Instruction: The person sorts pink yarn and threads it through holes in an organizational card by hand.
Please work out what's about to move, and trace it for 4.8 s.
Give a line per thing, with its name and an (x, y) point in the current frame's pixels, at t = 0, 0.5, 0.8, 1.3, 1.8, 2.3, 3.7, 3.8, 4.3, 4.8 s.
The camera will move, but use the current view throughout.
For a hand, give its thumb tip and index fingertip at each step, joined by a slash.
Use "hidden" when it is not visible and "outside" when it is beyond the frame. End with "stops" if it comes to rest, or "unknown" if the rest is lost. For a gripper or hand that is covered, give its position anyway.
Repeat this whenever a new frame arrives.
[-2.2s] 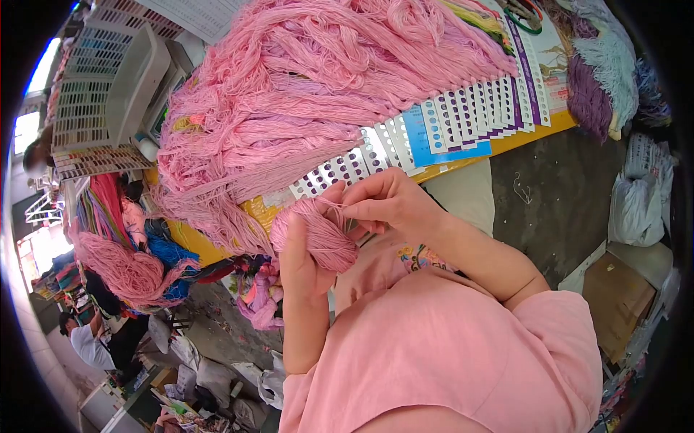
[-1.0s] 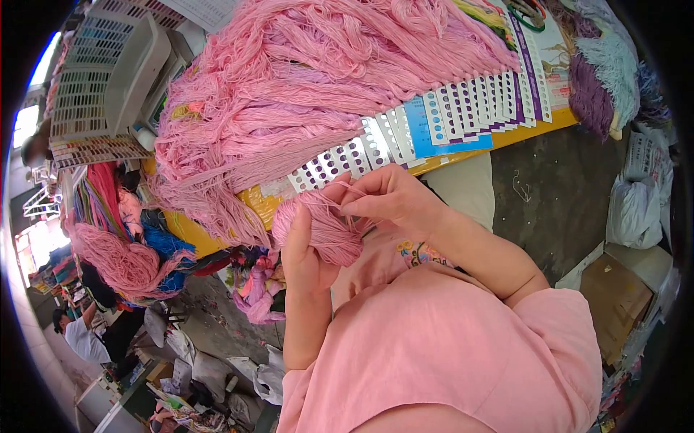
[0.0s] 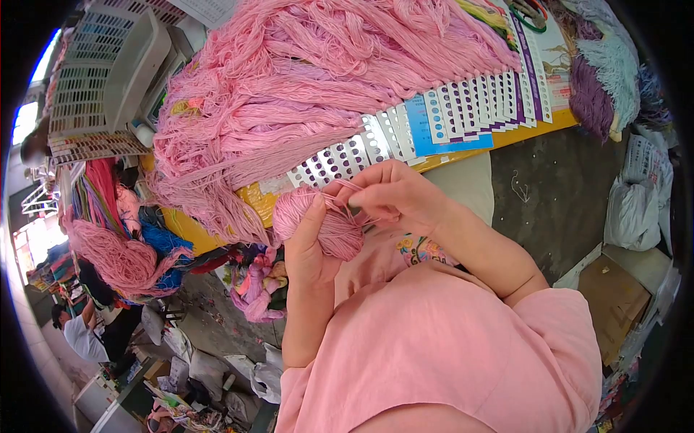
pink yarn skein: (320, 222) (324, 222) (325, 220) (323, 223) (324, 228) (321, 225) (267, 256) (257, 257) (334, 152) (333, 152)
bunch of pink yarn strands: hidden hidden hidden hidden hidden hidden (466, 107) (503, 126) (460, 81) (447, 90)
left hand: (318, 199)/(335, 186) (318, 200)/(332, 189) (319, 195)/(338, 183) (299, 204)/(331, 189) (310, 207)/(344, 179) (313, 206)/(336, 182) (198, 269)/(210, 256) (192, 253)/(201, 238) (385, 130)/(390, 135) (378, 126)/(383, 131)
right hand: (358, 203)/(345, 205) (347, 213)/(340, 211) (345, 209)/(343, 211) (365, 209)/(358, 207) (344, 208)/(339, 211) (353, 202)/(347, 201) (608, 62)/(604, 60) (617, 59)/(612, 55) (402, 120)/(403, 112) (393, 142)/(390, 120)

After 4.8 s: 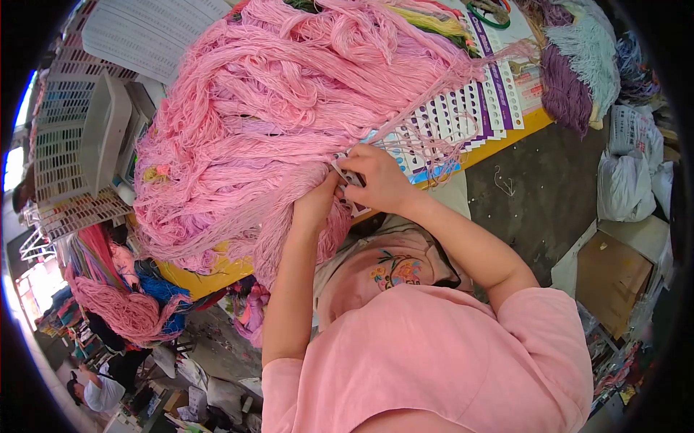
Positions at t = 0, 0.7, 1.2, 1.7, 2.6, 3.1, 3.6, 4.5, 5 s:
pink yarn skein: (295, 206) (298, 226) (305, 225) (301, 217) (167, 358) (270, 302) (277, 304) (285, 292) (281, 291)
bunch of pink yarn strands: (407, 114) (406, 115) (405, 117) (394, 125) (245, 215) (245, 215) hidden hidden hidden
white punched thread card: (354, 186) (351, 190) (348, 190) (354, 192) (336, 200) (336, 200) (336, 200) hidden hidden
left hand: (335, 171)/(341, 176) (286, 178)/(302, 178) (309, 174)/(317, 177) (318, 181)/(321, 187) (129, 394)/(122, 384) (250, 293)/(275, 266) (282, 293)/(301, 265) (264, 282)/(294, 255) (291, 276)/(293, 260)
right hand: (350, 189)/(344, 165) (352, 182)/(345, 162) (350, 180)/(347, 161) (342, 179)/(340, 158) (335, 188)/(332, 159) (307, 269)/(308, 266) (309, 294)/(305, 294) (306, 276)/(300, 276) (313, 274)/(310, 275)

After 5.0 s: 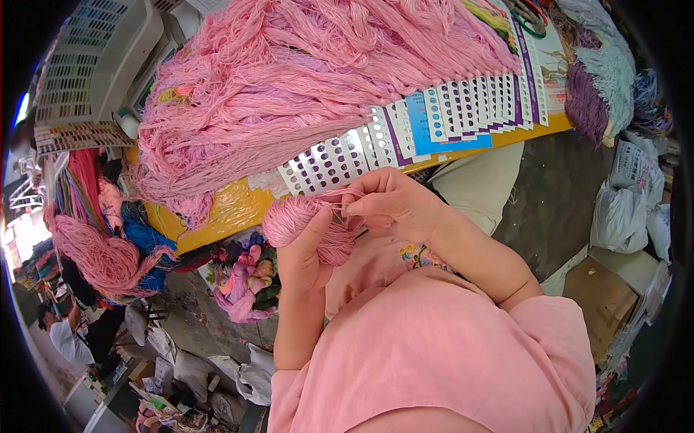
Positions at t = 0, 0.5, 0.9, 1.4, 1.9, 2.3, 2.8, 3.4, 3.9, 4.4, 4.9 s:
pink yarn skein: (309, 227) (315, 226) (317, 227) (318, 226) (316, 225) (258, 232) (273, 215) (347, 139) (349, 148) (361, 148) (194, 213)
bunch of pink yarn strands: hidden hidden hidden hidden hidden (418, 150) (487, 50) (469, 67) (468, 73) (465, 77) (264, 148)
white punched thread card: hidden hidden hidden hidden hidden hidden (395, 138) (406, 130) (407, 133) (410, 134) (395, 145)
left hand: (325, 210)/(329, 194) (322, 206)/(329, 194) (300, 209)/(336, 191) (313, 210)/(337, 189) (318, 213)/(338, 193) (195, 240)/(193, 245) (253, 175)/(267, 164) (385, 125)/(389, 128) (365, 112)/(367, 115) (395, 126)/(398, 117) (130, 170)/(139, 163)
right hand: (354, 208)/(350, 209) (358, 221)/(353, 221) (356, 200)/(353, 202) (350, 214)/(343, 211) (365, 214)/(359, 212) (544, 96)/(542, 102) (476, 75)/(470, 69) (404, 129)/(410, 107) (405, 130)/(405, 114) (408, 116)/(406, 105) (389, 131)/(398, 107)

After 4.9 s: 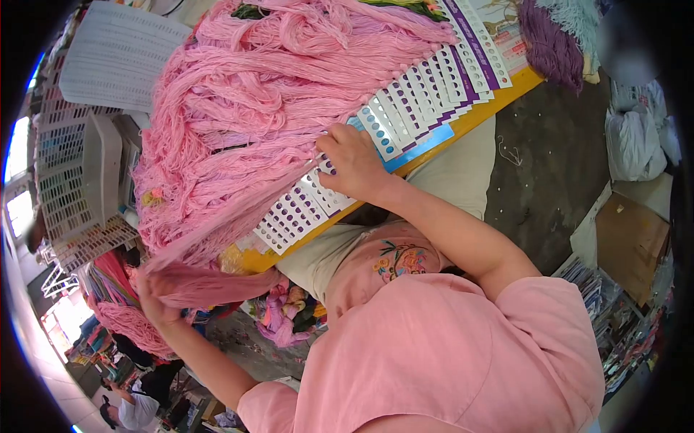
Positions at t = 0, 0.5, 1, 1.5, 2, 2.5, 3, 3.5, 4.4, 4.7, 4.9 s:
pink yarn skein: (201, 286) (261, 281) (270, 277) (268, 276) (275, 277) (277, 277) (280, 279) (279, 279) (282, 279) (280, 279) (277, 283)
bunch of pink yarn strands: (239, 213) (225, 234) hidden hidden hidden hidden hidden hidden hidden hidden hidden
white punched thread card: (331, 189) (327, 176) (327, 176) hidden hidden hidden hidden hidden hidden hidden hidden
left hand: (142, 271)/(147, 263) (239, 268)/(265, 241) (275, 258)/(290, 234) (276, 258)/(287, 239) (267, 259)/(286, 242) (263, 259)/(287, 234) (267, 264)/(293, 232) (270, 260)/(292, 238) (274, 264)/(291, 243) (274, 265)/(289, 243) (273, 275)/(287, 257)
right hand: (325, 175)/(324, 150) (311, 221)/(314, 213) (298, 254)/(292, 260) (295, 255)/(288, 259) (301, 243)/(295, 251) (292, 258)/(287, 258) (291, 259)/(290, 261) (303, 252)/(295, 251) (305, 265)/(297, 262) (306, 263)/(298, 260) (311, 265)/(308, 264)

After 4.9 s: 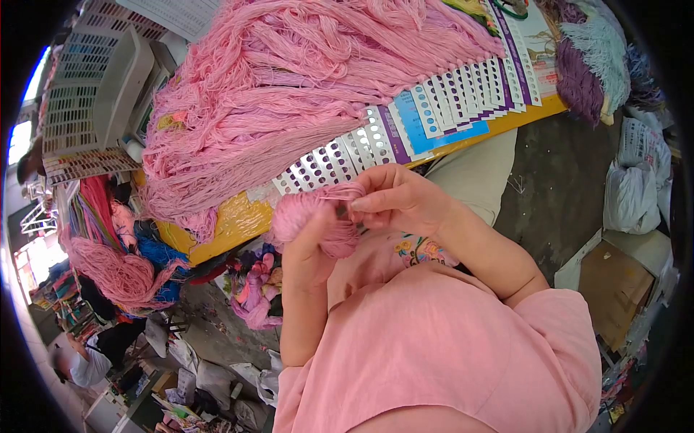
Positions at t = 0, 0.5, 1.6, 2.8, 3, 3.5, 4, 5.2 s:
pink yarn skein: (314, 220) (266, 217) (350, 140) (341, 153) (264, 197) (249, 239) (310, 219) (316, 227)
bunch of pink yarn strands: hidden (383, 171) (470, 66) (458, 83) (314, 133) (274, 151) hidden hidden
white punched thread card: hidden (388, 125) (399, 129) (395, 135) (400, 135) (388, 135) stops
left hand: (310, 212)/(331, 194) (205, 220)/(207, 223) (382, 121)/(386, 127) (353, 126)/(356, 130) (211, 161)/(221, 158) (223, 221)/(244, 206) (322, 202)/(347, 181) (317, 204)/(345, 186)
right hand: (363, 202)/(359, 201) (505, 106)/(502, 112) (408, 124)/(408, 99) (394, 127)/(399, 102) (392, 130)/(396, 104) (382, 144)/(388, 125) (354, 203)/(347, 206) (360, 200)/(344, 202)

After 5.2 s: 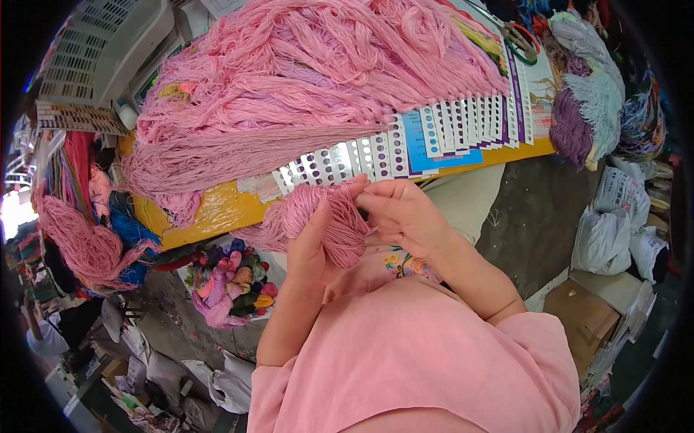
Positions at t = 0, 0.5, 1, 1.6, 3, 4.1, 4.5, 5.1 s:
pink yarn skein: (322, 223) (320, 219) (327, 218) (333, 221) (340, 218) stops
left hand: (327, 200)/(356, 187) (328, 198)/(350, 187) (345, 201)/(352, 188) (343, 206)/(348, 193) (343, 202)/(359, 190) (325, 204)/(361, 194) (330, 206)/(362, 188) (337, 203)/(352, 188)
right hand: (372, 203)/(355, 202) (369, 203)/(360, 203) (368, 202)/(362, 204) (378, 204)/(369, 206) (373, 210)/(367, 207) (385, 195)/(379, 202) (370, 215)/(367, 214) (374, 210)/(373, 211)

